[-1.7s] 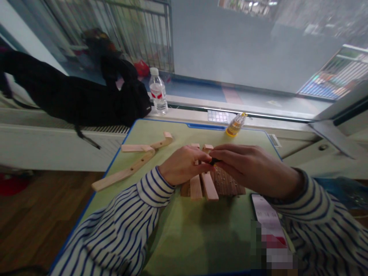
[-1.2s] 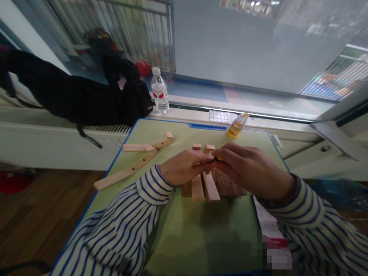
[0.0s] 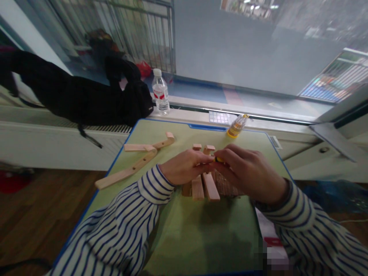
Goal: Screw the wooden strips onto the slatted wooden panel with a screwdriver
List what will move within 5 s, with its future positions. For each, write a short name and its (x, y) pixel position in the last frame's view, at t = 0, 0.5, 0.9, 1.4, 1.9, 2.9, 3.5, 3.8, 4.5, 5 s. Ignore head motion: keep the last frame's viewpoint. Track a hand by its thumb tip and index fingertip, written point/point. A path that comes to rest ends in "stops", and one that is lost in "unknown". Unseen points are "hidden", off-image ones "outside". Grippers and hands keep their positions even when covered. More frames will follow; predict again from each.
right hand: (215, 166)/(217, 161) (213, 166)/(214, 158) (219, 171)/(208, 162) (216, 165)/(214, 159) (216, 170)/(211, 156) (218, 164)/(218, 158) (219, 171)/(207, 158) (217, 169)/(211, 157) (217, 173)/(208, 153) (219, 170)/(213, 157)

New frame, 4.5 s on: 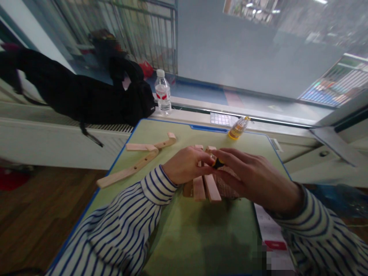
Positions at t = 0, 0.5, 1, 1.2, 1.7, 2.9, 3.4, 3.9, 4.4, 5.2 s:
yellow and black screwdriver: (217, 163) (220, 162) (220, 162) (219, 165) (211, 170) (216, 168) (217, 163) stops
left hand: (218, 172)/(217, 169) (215, 171)/(219, 171) (216, 171)/(220, 166) (211, 172)/(213, 168) (203, 169)/(209, 165) (210, 174)/(216, 167) (216, 173)/(218, 173) (214, 171)/(220, 174) (217, 172)/(219, 169) (215, 171)/(219, 170)
right hand: (219, 175)/(211, 155) (221, 172)/(215, 158) (220, 171)/(218, 160) (218, 174)/(220, 166) (218, 175)/(217, 175) (220, 174)/(220, 171) (226, 165)/(222, 166) (225, 168)/(224, 165) (220, 168)/(222, 165) (225, 166)/(220, 165)

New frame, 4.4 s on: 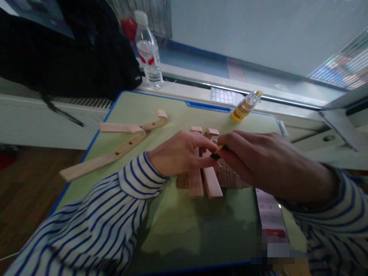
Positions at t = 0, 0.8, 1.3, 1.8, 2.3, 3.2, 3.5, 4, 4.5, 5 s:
left hand: (219, 162)/(221, 158) (217, 161)/(222, 159) (216, 160)/(219, 161) (218, 160)/(215, 157) (215, 160)/(215, 159) (218, 162)/(214, 159) (216, 160)/(212, 157) (214, 160)/(220, 160) (220, 160)/(219, 156) (220, 161)/(214, 156)
right hand: (224, 159)/(227, 155) (232, 157)/(225, 154) (227, 160)/(224, 157) (224, 163)/(216, 147) (232, 158)/(215, 150) (224, 161)/(212, 144) (230, 164)/(208, 147) (224, 162)/(215, 149) (220, 160)/(213, 147) (227, 161)/(224, 161)

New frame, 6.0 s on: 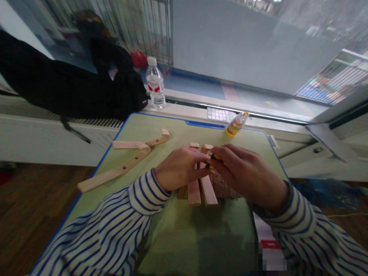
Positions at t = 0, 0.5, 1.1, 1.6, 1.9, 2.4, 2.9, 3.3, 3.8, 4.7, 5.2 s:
right hand: (212, 167)/(210, 160) (220, 173)/(210, 167) (215, 171)/(210, 164) (216, 169)/(206, 157) (222, 167)/(212, 168) (218, 168)/(213, 166) (216, 167)/(212, 160) (221, 166)/(211, 164) (220, 168)/(213, 168) (218, 168)/(210, 164) (217, 166)/(211, 163)

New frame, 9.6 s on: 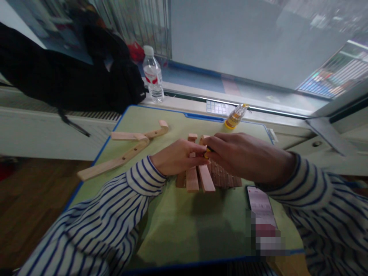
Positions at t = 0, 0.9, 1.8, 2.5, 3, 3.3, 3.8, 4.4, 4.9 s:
yellow and black screwdriver: (208, 153) (269, 165) (256, 167) stops
curved wooden strip with two holes: (127, 155) (127, 155) (127, 155) (127, 155) (128, 154) (127, 154) (110, 151) (153, 158) (210, 154)
left hand: (209, 162)/(212, 162) (192, 165)/(193, 157) (190, 191)/(197, 182) (180, 184)/(187, 172) (99, 180)/(89, 166) (94, 178)/(95, 168) (82, 182)/(77, 170) (118, 192)/(110, 177) (194, 197)/(194, 175)
right hand: (212, 155)/(207, 152) (267, 168)/(262, 162) (250, 169)/(247, 162) (229, 181)/(226, 161) (220, 164)/(213, 153) (175, 156)/(173, 152) (145, 148)/(141, 134) (173, 123)/(168, 116) (224, 123)/(220, 120)

